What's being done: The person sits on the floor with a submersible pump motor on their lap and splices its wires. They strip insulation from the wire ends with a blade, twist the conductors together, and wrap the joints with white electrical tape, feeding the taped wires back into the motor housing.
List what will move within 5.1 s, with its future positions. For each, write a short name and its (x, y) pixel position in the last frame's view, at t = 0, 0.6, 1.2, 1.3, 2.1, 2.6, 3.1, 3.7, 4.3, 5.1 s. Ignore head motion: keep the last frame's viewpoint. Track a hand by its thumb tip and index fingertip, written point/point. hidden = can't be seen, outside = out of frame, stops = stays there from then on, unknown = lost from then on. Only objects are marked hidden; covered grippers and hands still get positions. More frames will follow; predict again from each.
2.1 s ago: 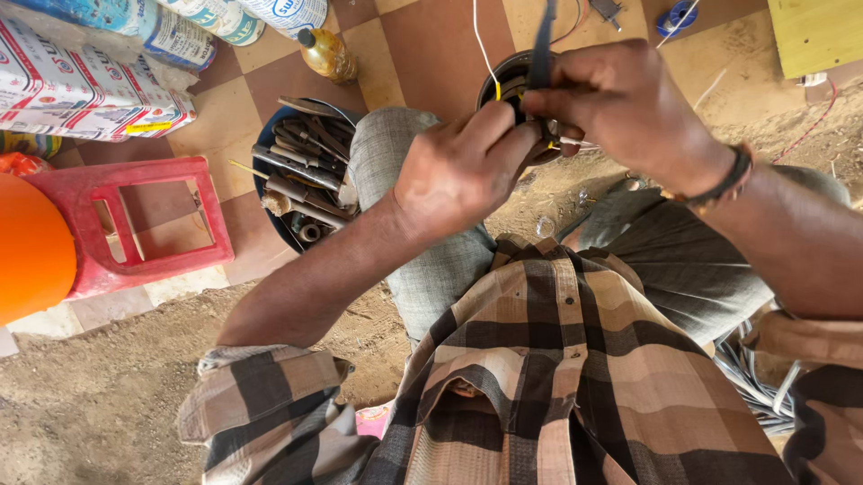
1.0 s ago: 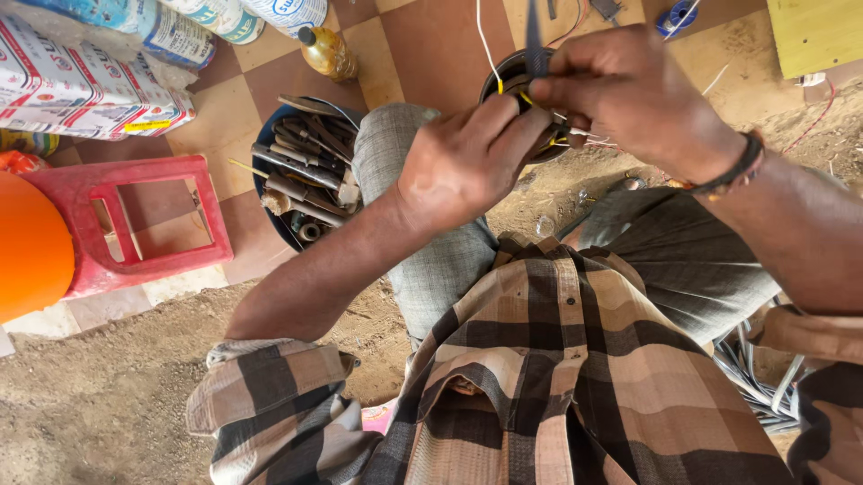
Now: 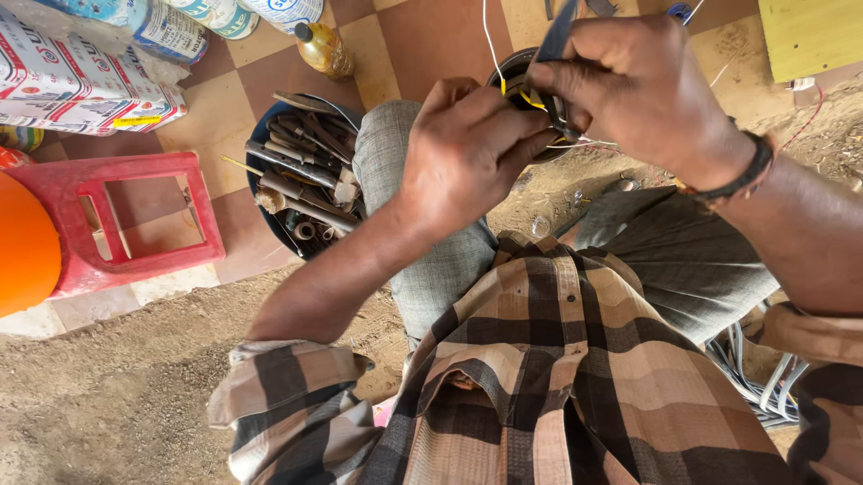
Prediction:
dark insulating tape strip: (554, 47) (570, 171) (505, 62) (505, 68) (530, 47) (536, 186) (528, 51) (601, 144) (585, 102) (566, 54)
spliced white wires with yellow sleeves: (564, 135) (544, 134) (574, 137) (567, 137) (566, 130) (536, 107) (559, 132) (551, 134) (572, 117) (565, 129)
left hand: (548, 142)/(543, 120) (516, 151)/(536, 138) (554, 148)/(554, 126) (544, 143)/(547, 127) (546, 138)/(541, 119) (509, 153)/(528, 137) (540, 145)/(533, 129) (525, 146)/(537, 135) (532, 129)/(539, 112) (535, 134)/(547, 108)
right hand: (539, 80)/(545, 88) (558, 141)/(542, 114) (520, 90)/(520, 101) (535, 91)/(526, 85) (534, 92)/(547, 103) (550, 139)/(529, 127) (527, 94)/(540, 95) (552, 115)/(569, 105) (560, 107)/(568, 58) (549, 86)/(571, 71)

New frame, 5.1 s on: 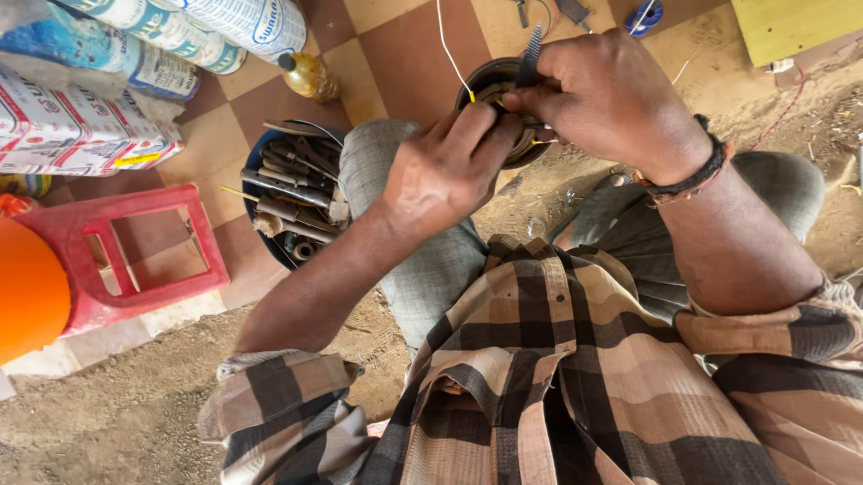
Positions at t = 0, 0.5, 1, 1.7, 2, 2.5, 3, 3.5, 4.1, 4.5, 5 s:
dark insulating tape strip: (530, 61) (556, 176) (505, 69) (535, 70) (510, 147) (546, 66) (499, 155) (528, 120) (510, 168) (562, 175) (504, 92)
spliced white wires with yellow sleeves: (535, 132) (523, 122) (532, 124) (532, 132) (535, 122) (525, 147) (521, 136) (532, 146) (522, 144) (515, 143) (522, 140)
left hand: (508, 139)/(515, 114) (503, 158)/(511, 152) (495, 142)/(509, 120) (504, 147)/(496, 130) (500, 141)/(500, 129) (513, 158)/(503, 148) (490, 148)/(491, 140) (503, 164)/(496, 153) (488, 163)/(485, 155) (500, 157)/(503, 152) (498, 135)/(497, 122)
right hand: (517, 93)/(537, 77) (528, 142)/(534, 133) (524, 103)/(522, 77) (525, 89)/(539, 86) (518, 123)/(508, 60) (534, 91)/(543, 88) (515, 137)/(503, 84) (528, 107)/(531, 99) (514, 146)/(503, 78) (525, 146)/(530, 136) (496, 107)/(501, 97)

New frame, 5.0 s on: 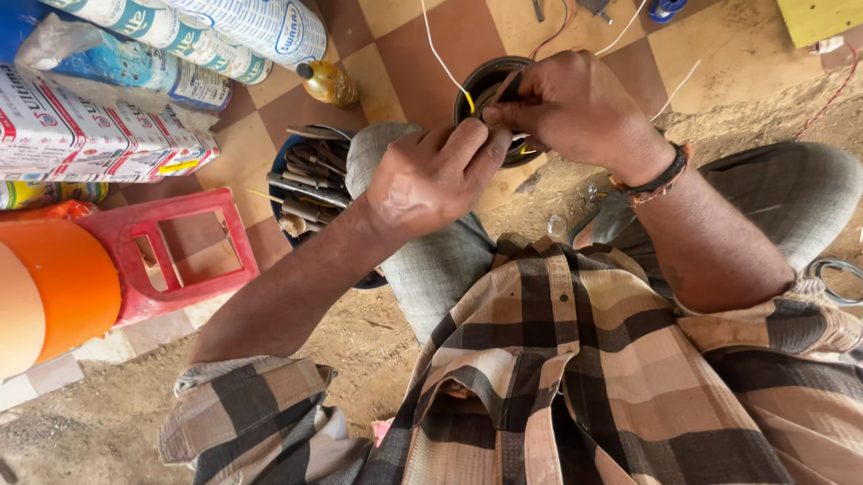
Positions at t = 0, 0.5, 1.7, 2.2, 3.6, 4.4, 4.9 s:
dark insulating tape strip: (503, 92) (529, 168) (493, 160) (499, 95) (486, 171) (489, 76) (540, 117)
spliced white wires with yellow sleeves: (519, 139) (517, 146) (501, 143) (516, 130) (502, 137) (506, 120) (514, 132)
left hand: (495, 135)/(493, 122) (499, 161)/(506, 156) (483, 158)/(493, 153) (491, 146)/(483, 126) (479, 155)/(478, 146) (473, 136)/(480, 110) (500, 146)/(500, 140)
right hand: (495, 107)/(501, 97) (517, 150)/(516, 141) (508, 160)/(510, 154) (501, 98)/(499, 91) (509, 139)/(499, 69) (497, 98)/(494, 85) (520, 109)/(529, 100)

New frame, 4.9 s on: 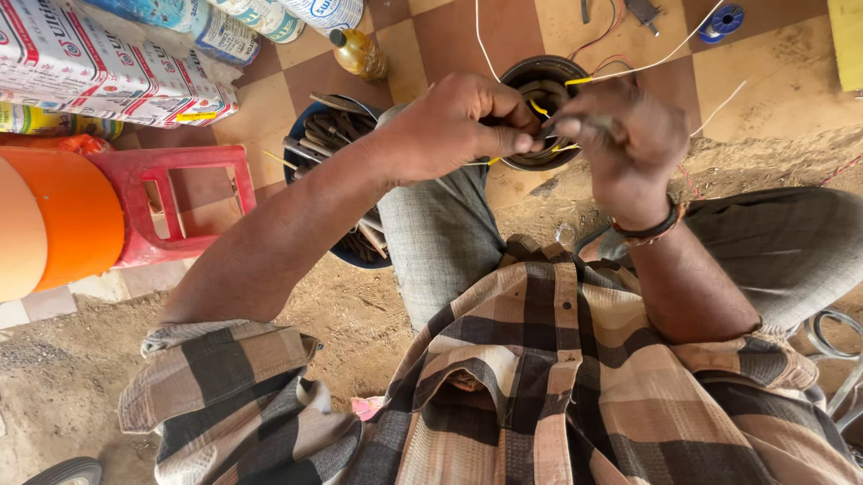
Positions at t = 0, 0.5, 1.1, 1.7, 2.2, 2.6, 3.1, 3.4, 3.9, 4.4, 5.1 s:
dark insulating tape strip: (573, 124) (522, 73) (500, 121) (515, 171) (524, 159) (585, 163) (578, 153) (576, 127) (511, 75) (537, 194) (588, 181)
spliced white wires with yellow sleeves: (543, 135) (527, 125) (515, 133) (519, 136) (525, 145) (548, 126) (555, 121) (548, 142) (537, 145) (535, 170) (585, 142)
left hand: (527, 147)/(527, 141) (505, 132)/(504, 124) (497, 141)/(498, 128) (510, 149)/(508, 135) (515, 152)/(511, 135) (519, 150)/(517, 146) (520, 148)/(524, 139) (531, 147)/(521, 130) (519, 136)/(529, 114) (524, 185)/(514, 183) (568, 201)/(583, 185)
right hand: (554, 112)/(565, 105) (533, 98)/(539, 90) (528, 151)/(522, 114) (516, 157)/(512, 132) (535, 160)/(537, 149) (558, 142)/(548, 147) (574, 144)/(572, 112) (560, 136)/(554, 113) (519, 87)/(520, 78) (558, 193)/(574, 144) (588, 163)/(603, 148)

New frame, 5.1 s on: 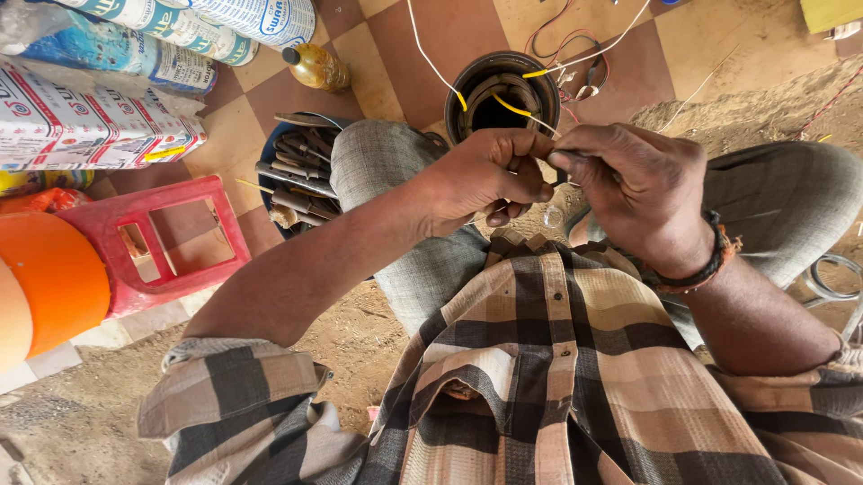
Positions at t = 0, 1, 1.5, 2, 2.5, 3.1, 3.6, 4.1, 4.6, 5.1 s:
dark insulating tape strip: (561, 175) (512, 176) (504, 221) (479, 88) (464, 164) (523, 178) (570, 191) (543, 182) (486, 115) (496, 211)
spliced white wires with yellow sleeves: (553, 135) (516, 156) (532, 137) (515, 145) (489, 173) (509, 157) (521, 135) (503, 118) (527, 151) (499, 179)
left hand: (545, 197)/(558, 177) (505, 179)/(515, 171) (501, 173)/(520, 158) (497, 156)/(486, 140) (472, 179)/(467, 170) (494, 170)/(486, 158) (499, 169)/(504, 159) (505, 166)/(499, 150) (487, 175)/(502, 149) (479, 202)/(478, 193)
right hand: (558, 157)/(570, 140) (544, 173)/(549, 123) (510, 183)/(493, 180) (491, 104)/(493, 103) (512, 172)/(498, 155) (523, 169)/(516, 152) (547, 171)/(544, 170) (550, 158)/(523, 133) (487, 129)/(476, 123) (519, 205)/(532, 172)

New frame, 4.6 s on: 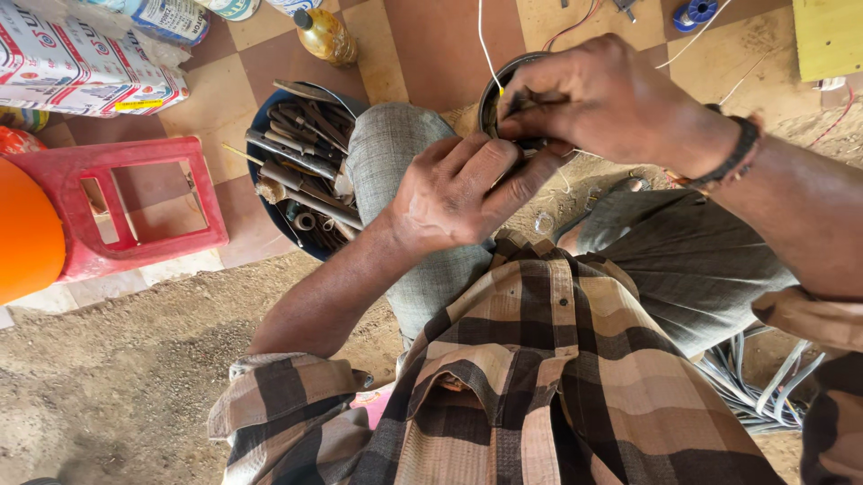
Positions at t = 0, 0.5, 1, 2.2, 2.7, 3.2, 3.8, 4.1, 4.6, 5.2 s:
dark insulating tape strip: (519, 115) (517, 214) (579, 233) (535, 210) (589, 28) (558, 123) (552, 79) (510, 62) (503, 158) (547, 87)
spliced white wires with yellow sleeves: (564, 159) (526, 182) (554, 162) (554, 147) (549, 156) (541, 117) (545, 142) (539, 127) (506, 135) (550, 132)
left hand: (516, 177)/(540, 154) (502, 203)/(501, 194) (543, 214)/(560, 198) (524, 175)/(531, 171) (557, 172)/(532, 166) (527, 181)/(533, 150) (528, 148)/(514, 139) (502, 134)/(509, 111) (500, 141)/(498, 133) (515, 156)/(512, 138)
right hand: (518, 129)/(507, 122) (543, 211)/(565, 181) (570, 205)/(569, 197) (547, 199)/(539, 160) (554, 59)/(564, 59) (564, 153)/(573, 136) (540, 104)/(555, 93) (506, 85)/(516, 94) (535, 136)/(533, 117) (540, 92)/(552, 89)

